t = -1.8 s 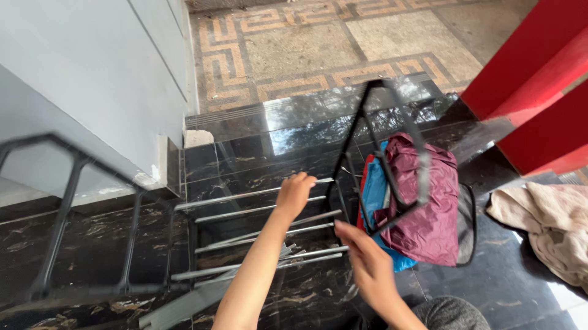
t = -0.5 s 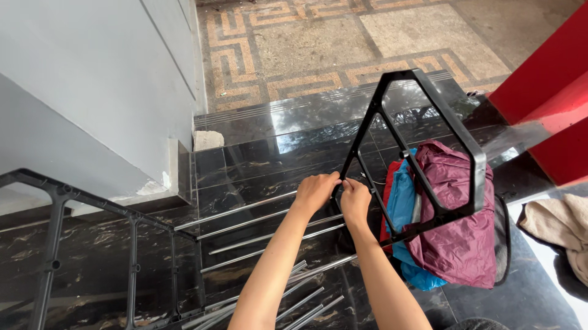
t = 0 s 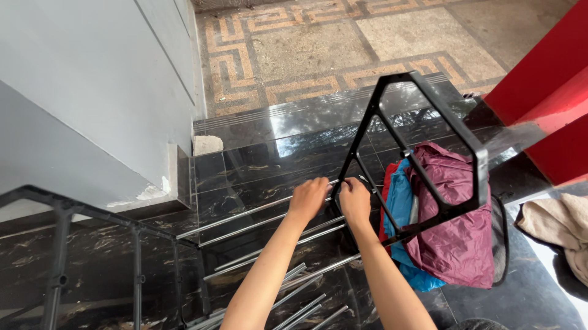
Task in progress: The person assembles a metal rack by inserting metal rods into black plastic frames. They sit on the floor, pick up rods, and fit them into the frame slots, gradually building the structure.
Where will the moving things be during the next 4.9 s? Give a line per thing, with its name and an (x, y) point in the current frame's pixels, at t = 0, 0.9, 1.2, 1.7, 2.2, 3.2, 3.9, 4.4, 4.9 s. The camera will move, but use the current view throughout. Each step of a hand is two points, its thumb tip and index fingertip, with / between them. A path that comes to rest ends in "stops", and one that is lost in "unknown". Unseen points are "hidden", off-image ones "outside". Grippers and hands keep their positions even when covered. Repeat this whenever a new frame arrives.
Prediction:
black plastic rack side frame: (404, 160) (407, 155) (406, 155) (407, 152) (407, 157) (416, 157) (412, 160) (415, 175) (379, 180)
black plastic rack side frame: (96, 270) (96, 270) (96, 270) (96, 270) (96, 270) (96, 270) (96, 270) (63, 240) (41, 249)
silver metal rod: (257, 209) (255, 210) (255, 210) (258, 200) (259, 201) (256, 192) (258, 197) stops
left hand: (330, 187)/(322, 187) (326, 183)/(320, 186) (326, 182)/(325, 187) (311, 186)/(299, 187) (311, 183)/(302, 193) (307, 181)/(304, 184) (302, 186)/(298, 179) (193, 212)/(174, 207) (163, 211)/(152, 211)
right hand: (344, 180)/(344, 178) (335, 170)/(337, 172) (335, 170)/(338, 175) (338, 168)/(343, 176) (340, 170)/(343, 177) (341, 170)/(344, 179) (341, 170)/(347, 179) (267, 200)/(258, 189) (215, 216)/(211, 208)

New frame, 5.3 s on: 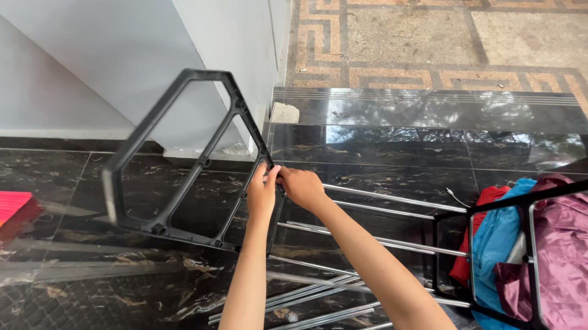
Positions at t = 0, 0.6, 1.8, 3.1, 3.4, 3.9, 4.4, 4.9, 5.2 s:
black plastic rack side frame: (198, 165) (199, 158) (211, 162) (224, 164) (232, 160) (184, 144) (197, 140) (210, 149) (212, 158)
silver metal rod: (372, 194) (379, 197) (383, 220) (388, 230) (389, 227) (386, 206) (403, 222) (396, 223) (443, 251)
left hand: (277, 167)/(274, 167) (284, 169)/(282, 169) (288, 168)/(284, 168) (291, 181)/(285, 172) (290, 184)/(287, 178) (279, 171)/(274, 168) (286, 175)/(282, 174) (286, 177)/(281, 169) (294, 187)/(285, 185)
right hand: (280, 180)/(281, 174) (287, 181)/(287, 182) (291, 182)/(293, 183) (294, 184)/(292, 184) (295, 182)/(300, 181) (295, 190)/(290, 185) (304, 177)/(305, 174) (339, 197)/(334, 184) (382, 221)/(385, 201)

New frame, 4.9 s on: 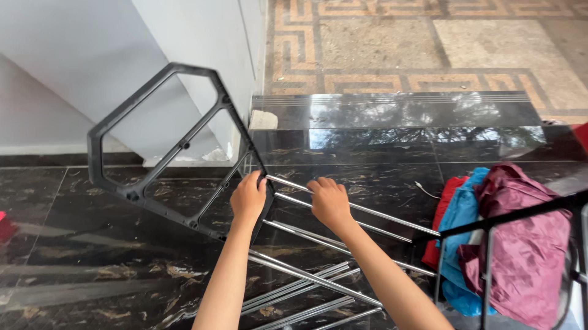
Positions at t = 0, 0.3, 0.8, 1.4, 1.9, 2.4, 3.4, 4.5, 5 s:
black plastic rack side frame: (505, 257) (505, 257) (505, 257) (505, 257) (534, 216) (527, 183) (517, 176) (514, 160) (513, 159)
black plastic rack side frame: (184, 151) (185, 158) (202, 185) stops
silver metal rod: (353, 205) (342, 180) stops
silver metal rod: (326, 281) (326, 281) (326, 281) (326, 281) (332, 269) (332, 253) (330, 250) (324, 243) (320, 239)
left hand: (264, 179)/(259, 172) (271, 187)/(262, 185) (360, 212)/(374, 202) (364, 225)/(372, 219) (408, 264)/(402, 261) (407, 244)/(404, 236) (377, 244)/(361, 239) (372, 237)/(353, 245) (371, 240)/(361, 238)
right hand: (314, 195)/(309, 183) (353, 213)/(354, 194) (407, 250)/(421, 224) (417, 285)/(401, 267) (414, 263)/(418, 256) (420, 242)/(420, 231) (420, 238)/(420, 228) stops

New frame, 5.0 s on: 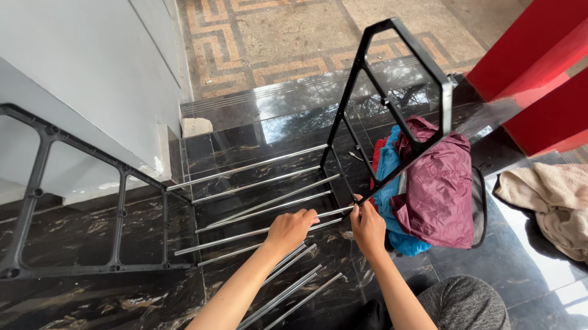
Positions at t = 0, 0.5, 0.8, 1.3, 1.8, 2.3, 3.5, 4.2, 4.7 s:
black plastic rack side frame: (383, 119) (401, 121) (396, 116) (395, 112) (395, 111) (392, 116) (399, 113) (394, 114) (384, 122)
silver metal rod: (262, 231) (235, 242) (239, 256) (286, 264) (264, 258) stops
left hand: (317, 220)/(308, 220) (290, 220)/(286, 233) (285, 247)/(294, 244) (321, 267)/(334, 251) (291, 256)/(304, 237) (306, 239)/(314, 233) (347, 177)/(341, 177) (346, 173)/(342, 184) (343, 183)/(336, 179)
right hand: (355, 206)/(357, 194) (368, 203)/(367, 193) (368, 202)/(367, 191) (366, 201)/(366, 192) (365, 202)/(364, 194) (363, 203)/(363, 191) (353, 171)/(349, 172) (350, 170)/(349, 171) (347, 171)/(347, 172)

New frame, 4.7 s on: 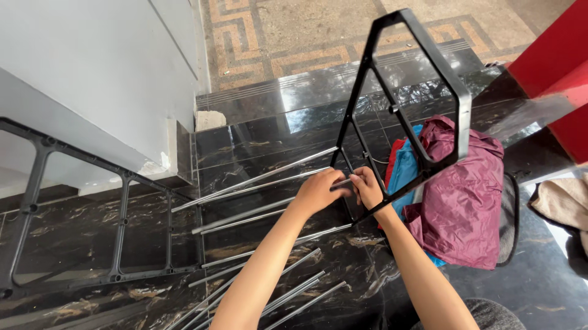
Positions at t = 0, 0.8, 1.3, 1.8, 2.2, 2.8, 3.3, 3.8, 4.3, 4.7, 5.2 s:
black plastic rack side frame: (395, 124) (409, 123) (411, 117) (405, 117) (410, 114) (411, 116) (410, 111) (415, 117) (409, 119) (413, 118) (417, 119)
silver metal rod: (254, 180) (254, 180) (254, 180) (254, 180) (254, 180) (262, 161) (261, 170) (263, 174) (265, 183) (261, 181) (253, 190)
silver metal rod: (273, 205) (244, 212) (322, 248) (254, 258) (253, 255) (249, 247) stops
left hand: (345, 189)/(339, 184) (312, 184)/(313, 190) (397, 245)/(394, 238) (317, 246)/(320, 235) (310, 245)/(319, 235) (339, 153)/(336, 145) (331, 152)/(345, 143) (338, 150)/(342, 153) (336, 150)/(341, 161) (333, 152)/(329, 156) (310, 165)/(317, 160)
right hand: (352, 175)/(352, 175) (363, 176)/(361, 177) (362, 174)/(361, 173) (361, 175)/(361, 175) (364, 173)/(363, 173) (351, 144)/(355, 139) stops

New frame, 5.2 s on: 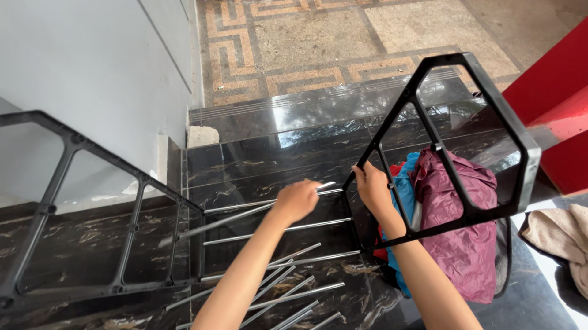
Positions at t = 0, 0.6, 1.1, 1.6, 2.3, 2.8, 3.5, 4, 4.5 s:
black plastic rack side frame: (435, 156) (432, 158) (391, 198) stops
black plastic rack side frame: (83, 215) (83, 215) (83, 215) (84, 211) (41, 225) (110, 178) (84, 170) (85, 162) (99, 163)
silver metal rod: (250, 213) (246, 297) stops
silver metal rod: (280, 265) (280, 265) (280, 265) (280, 265) (289, 258) stops
silver metal rod: (277, 231) (277, 231) (277, 231) (277, 231) (277, 231) (276, 233) (285, 224) stops
silver metal rod: (268, 202) (268, 202) (268, 202) (268, 202) (268, 202) (268, 202) (268, 202) (268, 202) (277, 192)
left hand: (314, 190)/(320, 185) (352, 263)/(370, 243) (286, 285)/(303, 265) (217, 261)/(217, 247) (192, 273)/(197, 248) (217, 249)/(203, 233) (213, 227)/(210, 224) (208, 228)/(202, 222) (215, 189)/(210, 186)
right hand: (354, 168)/(357, 167) (408, 202)/(391, 195) (373, 261)/(382, 255) (288, 253)/(281, 246) (240, 268)/(241, 266) (242, 244)/(237, 234) (216, 221)/(221, 220) (218, 226)/(220, 227) (229, 196)/(233, 187)

